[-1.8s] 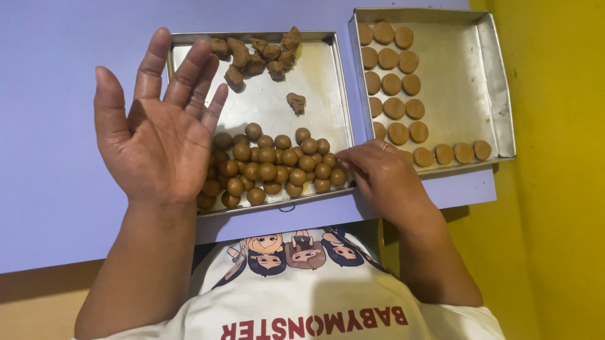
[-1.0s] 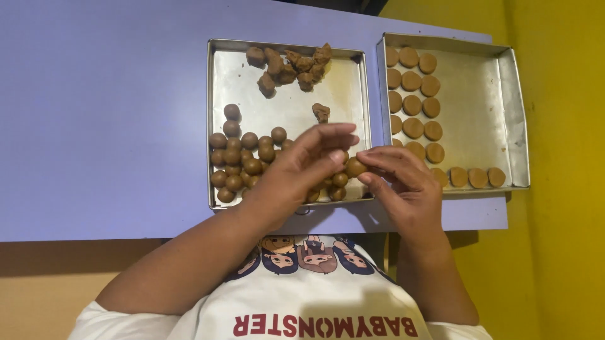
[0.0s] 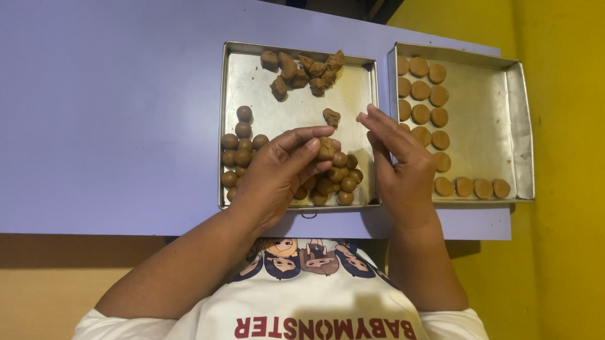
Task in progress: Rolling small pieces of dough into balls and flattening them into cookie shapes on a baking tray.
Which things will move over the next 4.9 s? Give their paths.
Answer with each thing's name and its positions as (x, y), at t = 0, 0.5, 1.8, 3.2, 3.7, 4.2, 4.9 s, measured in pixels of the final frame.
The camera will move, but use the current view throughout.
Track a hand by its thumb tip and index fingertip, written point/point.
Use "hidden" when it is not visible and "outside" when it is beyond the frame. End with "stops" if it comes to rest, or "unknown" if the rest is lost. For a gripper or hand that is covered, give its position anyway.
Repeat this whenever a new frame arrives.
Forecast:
brown dough ball: (325, 149) (332, 161) (340, 168) (334, 156) hidden hidden hidden
small dough scrap: (360, 118) (344, 127) stops
left hand: (320, 142)/(332, 127) (333, 158)/(344, 139) (334, 165)/(351, 150) (327, 151)/(340, 136) (274, 112)/(338, 101) (232, 100)/(311, 67) (234, 99)/(310, 63)
right hand: (373, 134)/(364, 121) (339, 167)/(336, 161) (350, 174)/(353, 156) (361, 149)/(351, 129) (303, 183)/(302, 156) (291, 229)/(279, 192) (304, 220)/(296, 177)

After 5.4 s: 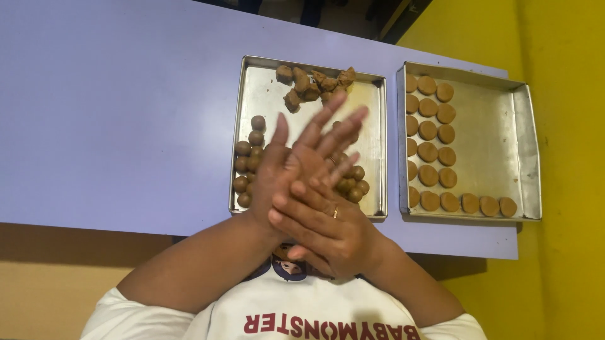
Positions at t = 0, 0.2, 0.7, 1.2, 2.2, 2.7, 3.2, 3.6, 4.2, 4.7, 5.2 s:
brown dough ball: hidden (305, 174) hidden hidden hidden hidden hidden (308, 186) (307, 186) (332, 196) (482, 163)
left hand: (271, 113)/(336, 91) (254, 110)/(327, 84) (269, 112)/(333, 88) (287, 117)/(355, 103) (298, 123)/(362, 110) (277, 116)/(356, 98) (283, 117)/(355, 104) (280, 114)/(357, 103) (282, 115)/(356, 103) (299, 129)/(361, 114) (274, 113)/(322, 91)
right hand: (294, 247)/(284, 208) (312, 217)/(310, 175) (298, 247)/(289, 208) (303, 224)/(307, 185) (302, 232)/(300, 197) (310, 230)/(302, 200) (312, 224)/(305, 186) (336, 223)/(326, 178) (327, 209)/(319, 166) (319, 211)/(319, 196) (482, 164)/(488, 157)

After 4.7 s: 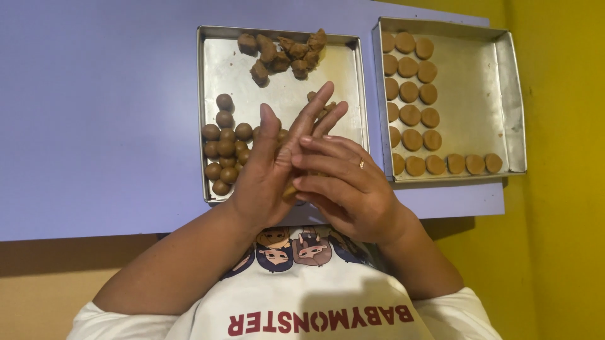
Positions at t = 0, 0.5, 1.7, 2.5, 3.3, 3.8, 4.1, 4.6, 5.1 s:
brown dough ball: (290, 190) (463, 126) (448, 140) stops
brown dough ball: (327, 145) (327, 145) (326, 145) (321, 151) (290, 165) (268, 174) stops
left hand: (259, 110)/(331, 85) (227, 95)/(284, 62) (197, 86)/(248, 55) (329, 155)/(336, 136) (268, 100)/(337, 93) (242, 97)/(320, 77) (250, 99)/(329, 80) (247, 98)/(329, 82) (245, 96)/(327, 79)
right hand: (298, 196)/(294, 181) (465, 125)/(471, 117) (332, 153)/(329, 141) (331, 160)/(337, 145) (294, 187)/(287, 166) (316, 205)/(289, 162) (293, 203)/(279, 166) (302, 199)/(287, 159) (308, 200)/(286, 156)

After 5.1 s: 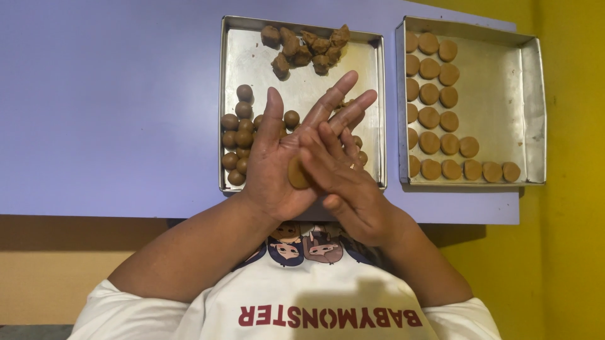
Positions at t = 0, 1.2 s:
brown dough ball: (300, 172) (509, 140)
left hand: (271, 92)/(352, 79) (269, 90)/(332, 73)
right hand: (325, 199)/(306, 153) (507, 138)/(518, 129)

